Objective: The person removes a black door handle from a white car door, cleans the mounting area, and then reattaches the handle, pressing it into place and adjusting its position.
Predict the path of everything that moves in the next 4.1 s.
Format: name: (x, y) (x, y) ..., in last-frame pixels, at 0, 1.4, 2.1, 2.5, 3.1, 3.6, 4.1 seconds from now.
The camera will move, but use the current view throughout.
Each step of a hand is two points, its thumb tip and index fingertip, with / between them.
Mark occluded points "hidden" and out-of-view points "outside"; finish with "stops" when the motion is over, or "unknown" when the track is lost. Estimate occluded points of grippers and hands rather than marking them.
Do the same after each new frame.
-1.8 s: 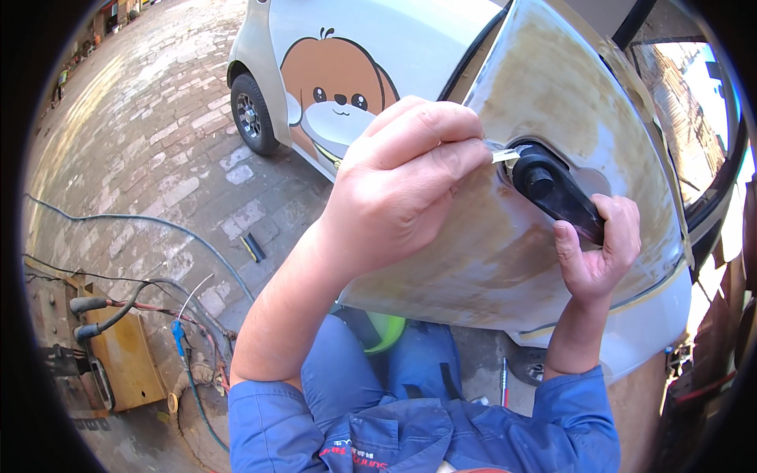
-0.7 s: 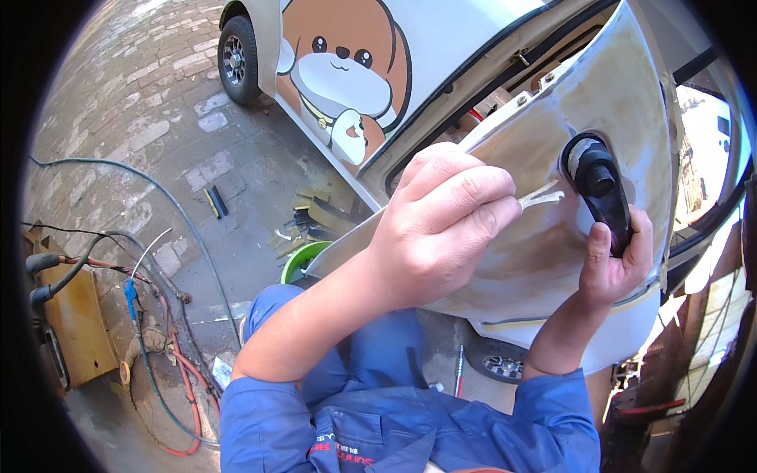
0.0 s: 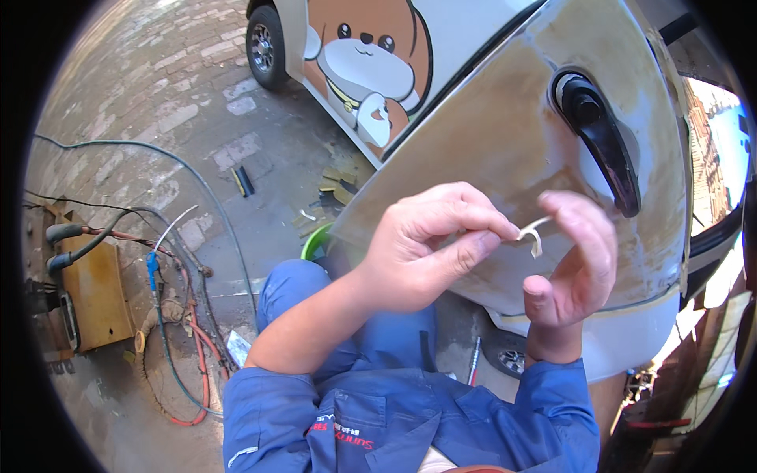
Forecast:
strip of masking tape: (531, 233) hidden (440, 269) (439, 256) hidden hidden hidden
left hand: (488, 242)/(507, 236) (464, 270)/(477, 249) (442, 250)/(446, 231) (438, 243)/(439, 228) (449, 270)/(447, 239) (430, 269)/(440, 244) (341, 201)/(342, 212)
right hand: (524, 257)/(562, 209) (465, 255)/(458, 228) (447, 254)/(429, 249) (450, 245)/(430, 244) (447, 243)/(432, 237) (446, 255)/(420, 242) (466, 253)/(454, 230)

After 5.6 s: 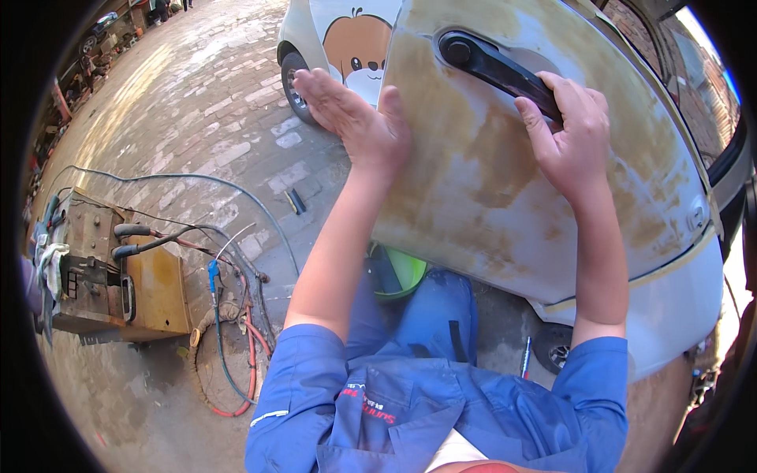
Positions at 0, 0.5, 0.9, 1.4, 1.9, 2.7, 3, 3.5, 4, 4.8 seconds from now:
sanded white car door: (532, 160) (515, 155) (509, 150) (522, 141) (530, 144) stops
black door handle: (499, 71) (503, 77) (508, 78) (532, 78) (537, 76) (535, 74) (535, 72) (539, 65) stops
left hand: (404, 92)/(328, 70) (392, 50)/(354, 15) (441, 78)/(438, 54) (447, 70)/(444, 51) (448, 62)/(442, 46) (446, 55)/(437, 44) (451, 68)/(440, 47) (449, 70)/(440, 55) (446, 69)/(438, 54) (445, 64)/(434, 57)
right hand: (521, 101)/(536, 78) (529, 112)/(543, 86) (538, 116)/(553, 86) (554, 122)/(572, 93) (556, 122)/(577, 92) (552, 120)/(574, 89) (555, 116)/(577, 85) stops

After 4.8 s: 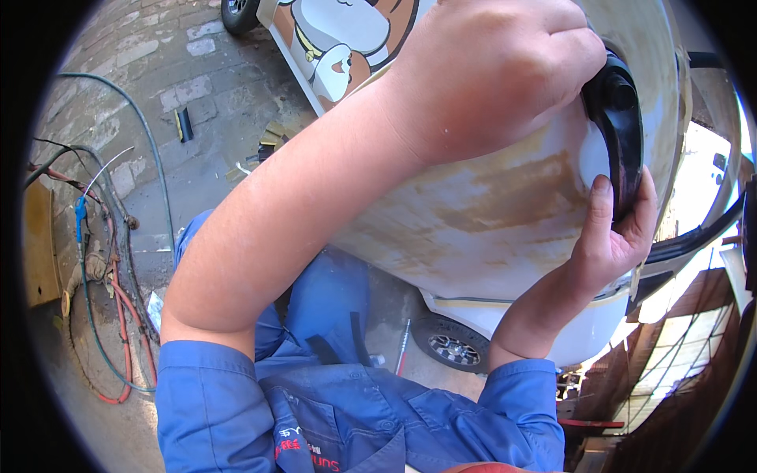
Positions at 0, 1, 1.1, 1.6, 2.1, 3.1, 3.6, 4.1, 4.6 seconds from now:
sanded white car door: (532, 177) (504, 128) (507, 126) (500, 102) (505, 100) (490, 139) (487, 127) (495, 133) (493, 132)
black door handle: (620, 130) (617, 133) (617, 132) (617, 133) (618, 133) (627, 111) stops
left hand: (577, 70)/(582, 56) (573, 221)/(563, 63) (577, 216)/(564, 58) (581, 198)/(565, 51) (577, 189)/(570, 68) (448, 80)/(433, 83) (447, 81)/(436, 78) (445, 84)/(436, 83) (448, 85)/(437, 89)
right hand: (600, 176)/(633, 161) (596, 182)/(628, 166) (594, 182)/(628, 165) (597, 186)/(630, 166) (597, 183)/(627, 165) (605, 103)/(629, 67) (614, 100)/(634, 78) (615, 100)/(632, 80) (611, 94)/(632, 86)

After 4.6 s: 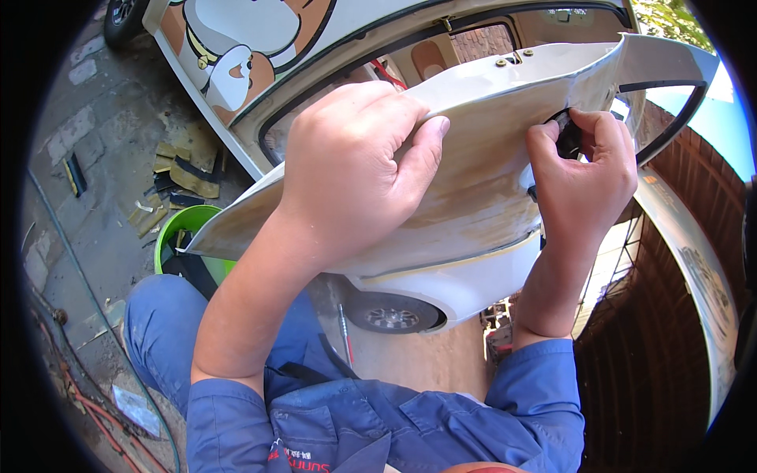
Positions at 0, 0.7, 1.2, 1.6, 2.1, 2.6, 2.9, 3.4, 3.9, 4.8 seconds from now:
black door handle: (569, 140) (569, 138) (566, 145) (567, 141) (566, 145) (569, 153) (567, 148) (567, 146) (570, 141) (544, 149)
left hand: (435, 128)/(421, 131) (429, 126)/(422, 123) (430, 127)/(423, 124) (427, 127)/(420, 124) (424, 127)/(420, 123) (420, 127)/(420, 119) (412, 129)/(417, 120) (413, 133)/(420, 119) (408, 146)/(415, 118) (385, 142)/(393, 117)
right hand: (555, 127)/(572, 121) (552, 123)/(573, 122) (554, 134)/(571, 121) (556, 121)/(567, 119) (547, 127)/(568, 118) (559, 123)/(571, 117) (557, 117)/(567, 116) (546, 122)/(570, 119) (565, 110)/(589, 104) (516, 235)/(531, 233)

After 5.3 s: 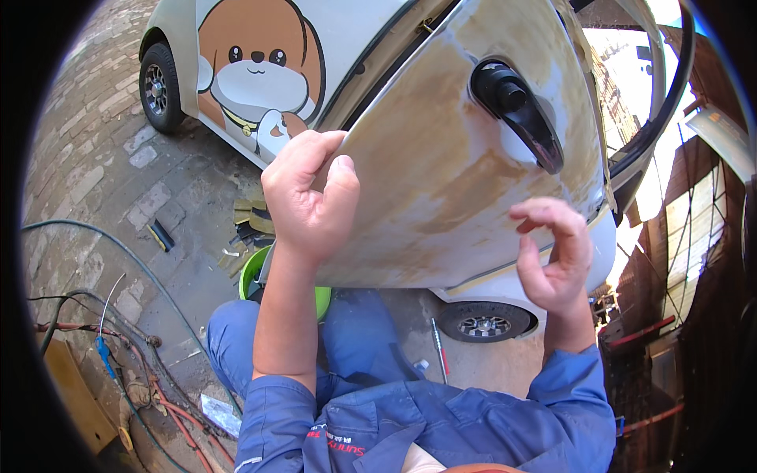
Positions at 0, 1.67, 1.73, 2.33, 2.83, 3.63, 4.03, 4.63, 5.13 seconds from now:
sanded white car door: (455, 171) (439, 164) (439, 165) (440, 164) (451, 161) (497, 157) (488, 139) (485, 153) (487, 154)
black door handle: (520, 115) (520, 115) (520, 115) (520, 115) (520, 115) (499, 119) stops
left hand: (342, 163)/(344, 142) (352, 176)/(349, 144) (352, 176)/(349, 144) (353, 176)/(350, 145) (347, 178)/(346, 148) (449, 159)/(459, 73) (479, 165)/(458, 79) (454, 142)/(469, 82) (496, 89)/(487, 66)
right hand: (522, 240)/(526, 200) (529, 106)/(506, 62) (528, 106)/(506, 61) (531, 97)/(510, 63) (546, 75)/(541, 77) (494, 132)/(521, 132) (486, 136)/(520, 128) (490, 146)/(524, 132) (491, 144)/(524, 128)

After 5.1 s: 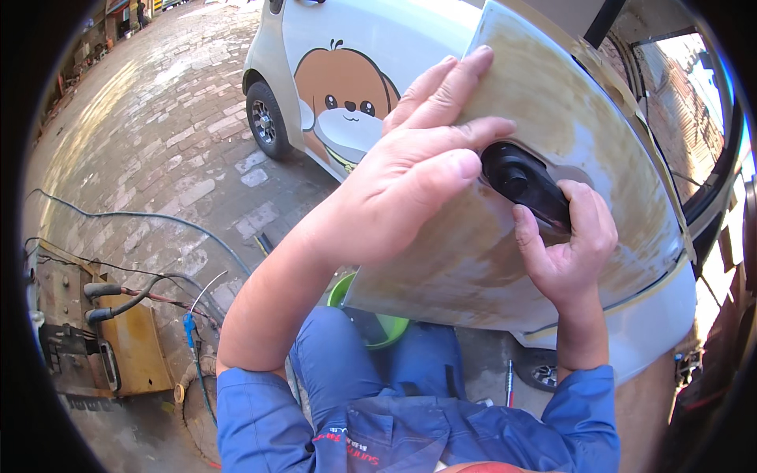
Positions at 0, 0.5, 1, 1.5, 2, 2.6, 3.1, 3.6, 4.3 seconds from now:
sanded white car door: (515, 219) (523, 223) (514, 218) (526, 222) (535, 232) (551, 233) (541, 224) (573, 227) (578, 236)
black door handle: (529, 186) (524, 185) (523, 183) (519, 180) (522, 182) (511, 173) (532, 186) (548, 193) (542, 189)
left hand: (471, 178)/(499, 137) (475, 192)/(484, 147) (454, 200)/(476, 152) (436, 191)/(422, 188) (265, 164)/(295, 210) (541, 285)/(564, 208) (550, 232)/(547, 160) (550, 211)/(564, 191) (571, 176)/(553, 175)
right hand: (520, 208)/(552, 191) (515, 206)/(548, 187) (517, 206)/(551, 185) (518, 208)/(550, 178) (557, 223)/(587, 200) (552, 220)/(580, 190) (559, 226)/(577, 189) (575, 240)/(591, 218) (576, 229)/(556, 172)

